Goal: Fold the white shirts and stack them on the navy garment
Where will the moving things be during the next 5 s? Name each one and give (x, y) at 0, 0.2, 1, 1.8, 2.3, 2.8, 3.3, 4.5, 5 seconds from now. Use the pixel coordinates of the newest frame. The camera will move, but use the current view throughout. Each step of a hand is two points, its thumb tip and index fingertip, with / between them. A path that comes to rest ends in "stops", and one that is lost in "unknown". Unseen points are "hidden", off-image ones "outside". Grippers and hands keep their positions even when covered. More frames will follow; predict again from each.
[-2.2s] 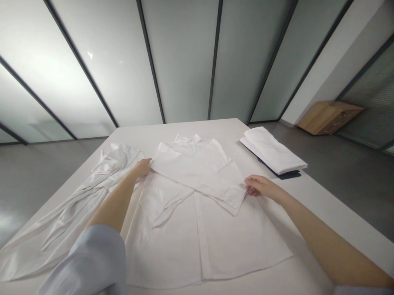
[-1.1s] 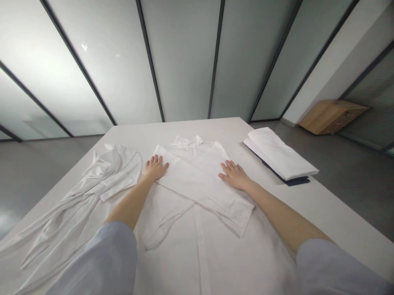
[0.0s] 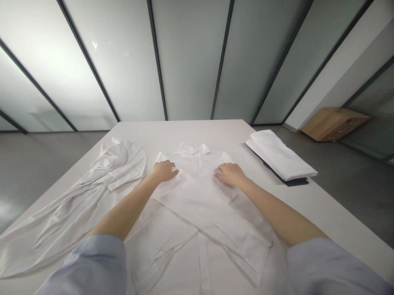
white button-up shirt: (200, 225) (199, 224) (199, 223) (198, 221) (198, 224) (198, 224) (197, 217) (196, 169) (194, 162)
left hand: (177, 170)/(174, 167) (177, 156)/(176, 151) (178, 159)/(180, 155) (178, 157)/(178, 153) (188, 169)/(179, 156) (185, 165)/(175, 154) (193, 177)/(184, 165) (188, 174)/(181, 165) (185, 167)/(181, 162)
right hand: (215, 172)/(216, 168) (214, 154)/(212, 152) (213, 154)/(210, 154) (212, 155)/(209, 150) unknown

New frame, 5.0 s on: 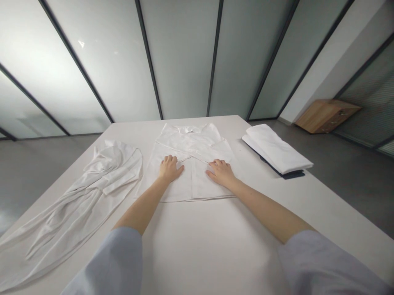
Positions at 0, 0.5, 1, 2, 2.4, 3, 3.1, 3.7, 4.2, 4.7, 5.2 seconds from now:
white button-up shirt: (191, 161) (192, 161) (193, 158) (192, 154) (192, 152) (193, 152) (194, 152) (203, 170) (197, 173) stops
left hand: (183, 166)/(178, 162) (179, 176)/(178, 172) (180, 176)/(180, 173) (191, 189)/(189, 182) (181, 184)/(189, 179) (152, 184)/(160, 176) (148, 182)/(156, 176) (132, 149)/(134, 151) (178, 165)/(171, 158) (178, 171)/(170, 163) (181, 173)/(176, 172)
right hand: (207, 171)/(208, 165) (209, 174)/(209, 165) (209, 174)/(210, 175) (200, 191)/(200, 180) (209, 181)/(201, 178) (239, 177)/(226, 172) (242, 176)/(232, 172) (269, 135)/(260, 136) (210, 159)/(211, 151) (210, 167)/(212, 159) (211, 167)/(215, 166)

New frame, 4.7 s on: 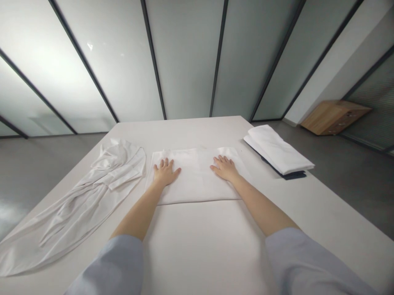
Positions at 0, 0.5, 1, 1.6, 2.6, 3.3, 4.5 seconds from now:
white button-up shirt: (196, 175) (197, 175) (197, 159) (197, 161) (197, 166) (193, 170) (199, 183)
left hand: (180, 169)/(172, 161) (183, 171)/(178, 171) (193, 168)/(186, 164) (173, 169)/(167, 161) (175, 174)/(177, 168) (200, 187)/(191, 187) (177, 165)/(171, 152)
right hand: (211, 166)/(214, 159) (212, 167)/(216, 166) (208, 161)/(210, 159) (223, 168)/(226, 161) (221, 171)/(219, 167) (224, 165)/(222, 164) (220, 163)/(219, 156)

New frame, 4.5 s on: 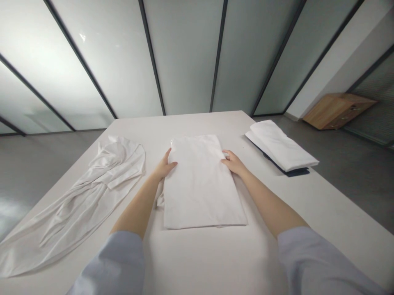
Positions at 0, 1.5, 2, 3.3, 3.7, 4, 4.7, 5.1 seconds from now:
white button-up shirt: (199, 180) (198, 175) (193, 141) (192, 156) (193, 157) stops
left hand: (177, 162)/(171, 149) (174, 167)/(175, 161) (166, 126)/(164, 123) (165, 172)/(169, 160) (168, 171)/(172, 163) (169, 170)/(173, 163) (168, 161)/(165, 168) (166, 159)/(165, 166)
right hand: (221, 160)/(220, 152) (221, 164)/(216, 158) (223, 122)/(221, 119) (215, 172)/(213, 164) (216, 172)/(214, 161) (217, 172)/(214, 161) (219, 159)/(217, 162) (218, 159)/(219, 160)

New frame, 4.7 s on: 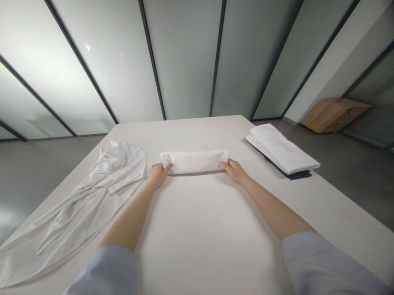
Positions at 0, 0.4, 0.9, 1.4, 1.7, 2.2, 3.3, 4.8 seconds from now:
white button-up shirt: (195, 162) (195, 164) (194, 167) (194, 169) (194, 169) (192, 170) (220, 166) (288, 135)
left hand: (170, 165)/(167, 172) (167, 163)/(167, 170) (168, 164)/(164, 159) (194, 164)/(193, 158) (194, 166)/(191, 159) (169, 161)/(165, 156) (166, 161)/(166, 158) (167, 163)/(168, 160)
right hand: (221, 163)/(219, 166) (220, 162)/(221, 164) (220, 167)/(219, 156) (199, 162)/(198, 158) (198, 164)/(198, 158) (199, 165)/(201, 162) (221, 164)/(226, 164) (297, 126)/(297, 132)

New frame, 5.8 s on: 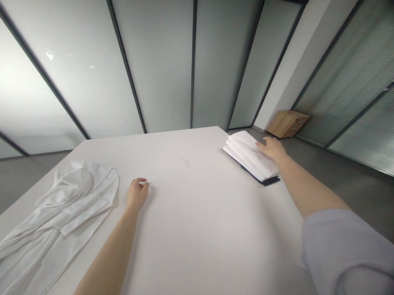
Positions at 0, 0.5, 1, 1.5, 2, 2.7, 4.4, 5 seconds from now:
white button-up shirt: (58, 219) (58, 219) (58, 219) (58, 219) (58, 219) (18, 261) (161, 204) (163, 206)
left hand: (146, 183)/(147, 181) (150, 185)/(152, 184) (151, 185)/(152, 184) (151, 186)/(152, 184) (152, 186)/(152, 184) (102, 193)/(86, 192) (126, 174)/(125, 170) (172, 178)/(175, 179)

